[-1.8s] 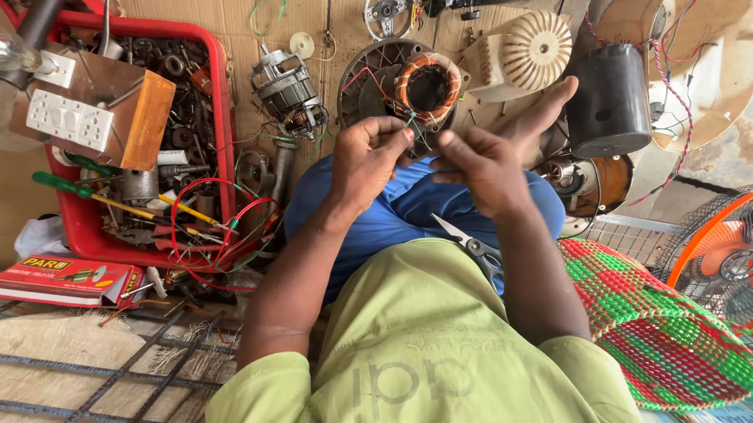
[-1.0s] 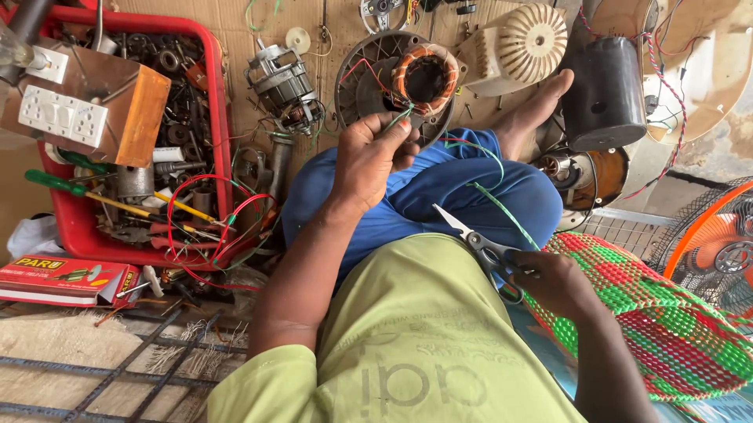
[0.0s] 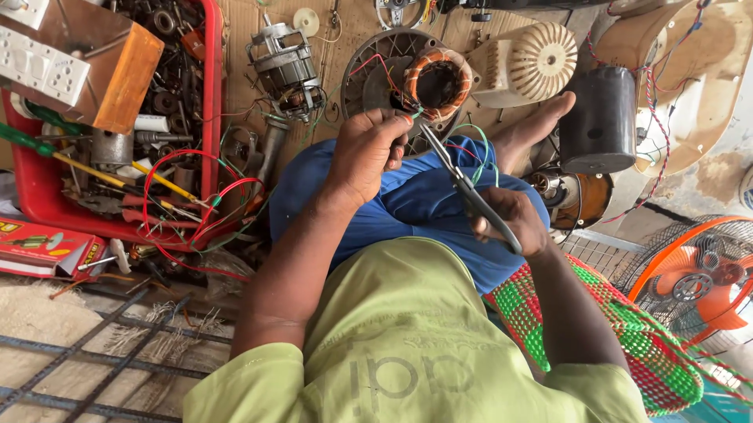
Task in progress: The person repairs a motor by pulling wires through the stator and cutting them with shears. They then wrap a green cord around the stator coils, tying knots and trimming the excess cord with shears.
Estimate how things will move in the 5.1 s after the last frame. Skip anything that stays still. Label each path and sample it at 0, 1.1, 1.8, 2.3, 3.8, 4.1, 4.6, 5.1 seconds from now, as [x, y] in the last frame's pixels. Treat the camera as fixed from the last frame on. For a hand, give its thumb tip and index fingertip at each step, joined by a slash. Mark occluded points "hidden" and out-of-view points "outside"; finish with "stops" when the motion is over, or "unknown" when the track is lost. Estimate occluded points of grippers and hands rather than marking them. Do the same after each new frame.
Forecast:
copper-wound motor stator: [437, 82] [437, 82] [437, 82] [437, 82] [421, 85] [413, 87] [423, 86] [426, 87]
grey-handled shears: [464, 184] [436, 148] [472, 255] [481, 253] stops
green cord: [480, 147] [473, 131] [501, 198] [501, 198] [501, 198] [501, 198] [501, 198] [465, 117]
left hand: [407, 119]/[405, 128] [398, 121]/[402, 124] [375, 178]/[375, 175] [403, 184]/[403, 177] [425, 128]/[427, 65] [419, 121]/[420, 63] [427, 114]/[420, 58] [435, 116]/[424, 60]
right hand: [475, 225]/[472, 213] [451, 197]/[445, 187] [511, 299]/[506, 257] [440, 229]/[452, 175] [460, 113]/[466, 63] [450, 92]/[455, 59] [509, 84]/[516, 55] [476, 134]/[475, 138]

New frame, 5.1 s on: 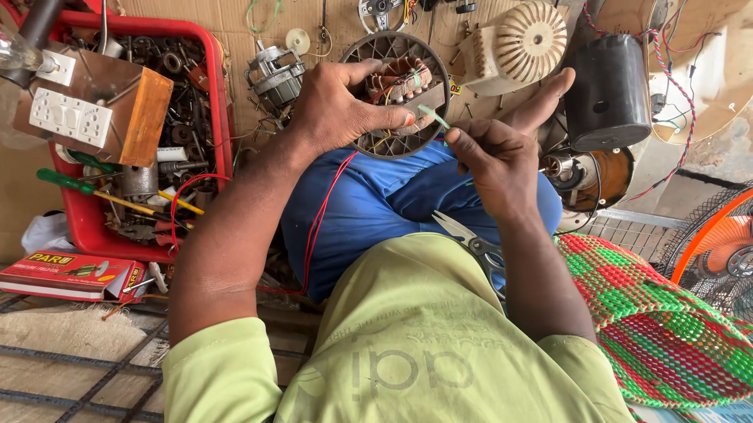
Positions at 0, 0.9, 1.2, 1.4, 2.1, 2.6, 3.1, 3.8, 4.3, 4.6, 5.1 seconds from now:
green cord: [438, 119] [440, 114] [431, 107] [420, 110] [414, 111] [413, 104] [411, 104] [413, 104] [412, 110] [410, 109] [417, 107]
left hand: [407, 122]/[392, 70] [403, 115]/[390, 70] [400, 108]/[389, 69] [400, 116]/[385, 69] [400, 117]/[383, 66] [398, 118]/[380, 66] [399, 118]/[380, 66] [400, 120]/[384, 63] [402, 125]/[387, 66] stops
right hand: [451, 134]/[452, 137] [446, 120]/[458, 138] [441, 116]/[449, 126] [432, 115]/[436, 122] [426, 114]/[433, 124] [424, 116]/[429, 121] [421, 118]/[427, 121] stops

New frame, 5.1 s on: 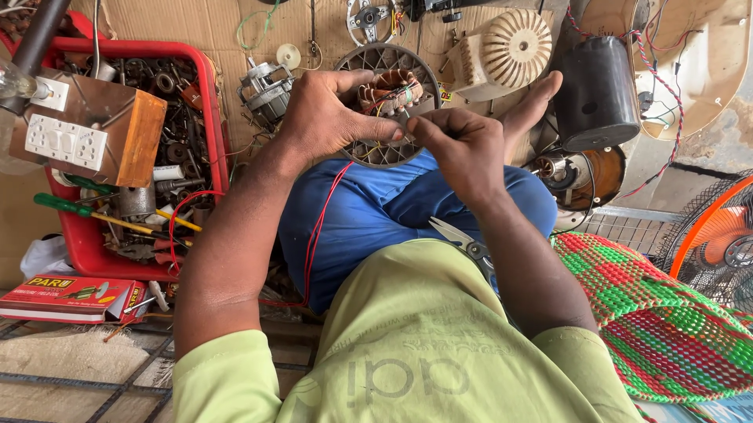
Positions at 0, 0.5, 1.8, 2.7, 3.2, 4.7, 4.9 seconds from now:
copper-wound motor stator: [395, 100] [394, 102] [380, 107] [359, 97] stops
green cord: [407, 114] [440, 135] [403, 127] [401, 124] [395, 141] [392, 157] [394, 158]
left hand: [394, 133]/[377, 77] [392, 133]/[373, 78] [370, 133]/[358, 80] [358, 131]/[338, 87] [391, 157]/[389, 128] [386, 162]/[385, 155] [388, 160]/[385, 155]
right hand: [414, 125]/[415, 125] [421, 138]/[428, 109] [415, 143]/[419, 130] [415, 141]/[417, 129] [413, 149]/[413, 145] [399, 166]/[397, 148] [399, 164]/[398, 151]

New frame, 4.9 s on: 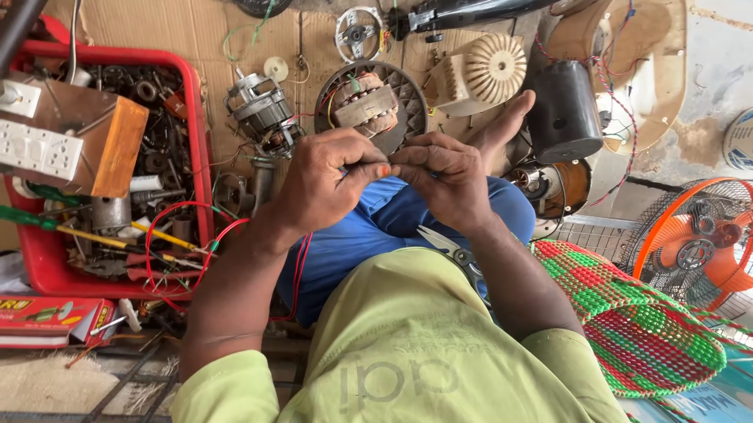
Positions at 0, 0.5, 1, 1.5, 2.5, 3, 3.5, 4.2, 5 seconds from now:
copper-wound motor stator: [366, 105] [366, 105] [366, 105] [369, 118] [399, 113] [402, 113] [402, 114] [400, 111] [393, 111]
green cord: [392, 166] [391, 159] [415, 138] [412, 133] [419, 123] [410, 121] [405, 119] [404, 122] [478, 200]
left hand: [387, 167]/[385, 162] [378, 159]/[377, 152] [356, 141]/[320, 64] [365, 157]/[351, 90] [393, 142]/[394, 86] [394, 143]/[394, 88] [395, 138]/[395, 88] [394, 142]/[395, 90] [386, 150]/[393, 112]
right hand: [395, 172]/[395, 159] [400, 166]/[402, 157] [432, 145]/[431, 150] [428, 140]/[426, 142] [424, 123]/[429, 125] [421, 130]/[427, 126] [416, 130]/[420, 129] [414, 132]/[419, 129] [407, 147]/[417, 150]

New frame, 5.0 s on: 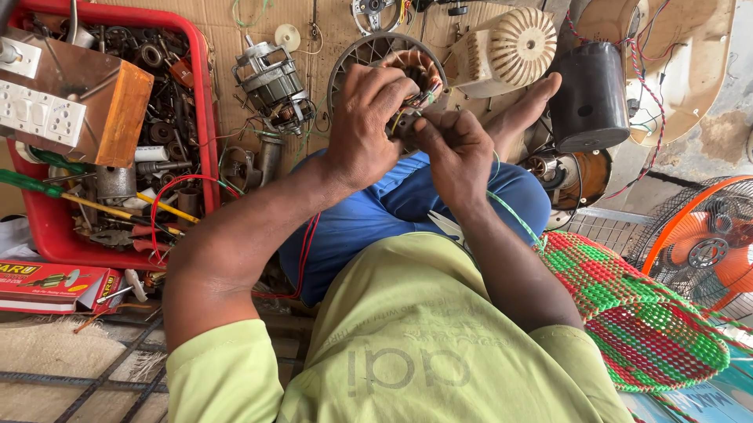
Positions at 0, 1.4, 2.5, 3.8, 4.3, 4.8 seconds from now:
copper-wound motor stator: [412, 88] [420, 104] [405, 100] stops
green cord: [494, 188] [495, 168] [418, 148] [412, 139] [406, 143] [415, 141]
left hand: [401, 129]/[412, 89] [416, 109]/[408, 102] [414, 155]/[407, 151] [402, 147]/[408, 136] [390, 158]/[389, 149] [381, 171]/[381, 178]
right hand: [423, 128]/[433, 131] [420, 149]/[419, 144] [422, 173]/[412, 171] [449, 146]/[451, 139] [440, 145]/[435, 132] [451, 135]/[440, 127]

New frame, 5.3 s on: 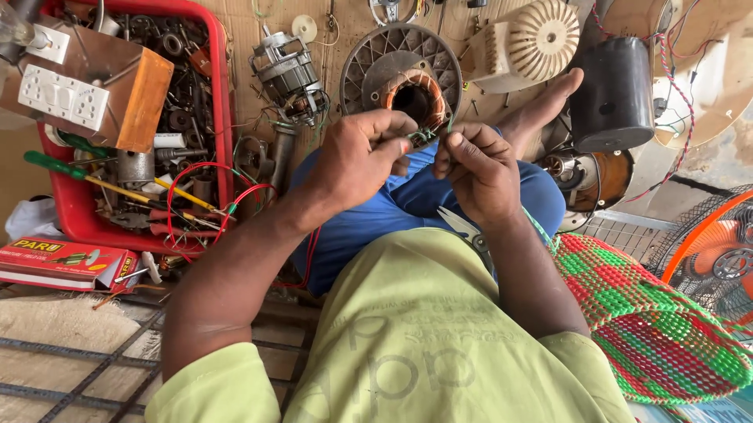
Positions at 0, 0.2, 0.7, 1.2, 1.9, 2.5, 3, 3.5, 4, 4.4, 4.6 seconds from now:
green cord: [428, 136] [429, 137] [435, 134] [438, 135] [438, 136] [412, 131] [429, 133] [420, 141] [398, 139] [409, 142] [414, 138]
left hand: [405, 142]/[413, 132] [402, 140]/[414, 126] [421, 142]/[413, 130] [411, 132]/[415, 126] [405, 149]/[402, 127] [404, 155]/[417, 142] [441, 190]/[447, 189] [402, 158]/[413, 161] [396, 151]/[404, 155] [403, 149]/[412, 154] [416, 153]/[418, 152]
right hand: [459, 138]/[451, 137] [454, 146]/[446, 147] [471, 132]/[463, 128] [471, 140]/[465, 142] [482, 133]/[472, 136] [444, 136]/[434, 133] [444, 147]/[443, 141] [430, 170]/[422, 162] [408, 181]/[402, 170] [418, 178]/[410, 170] [420, 179]/[415, 172]

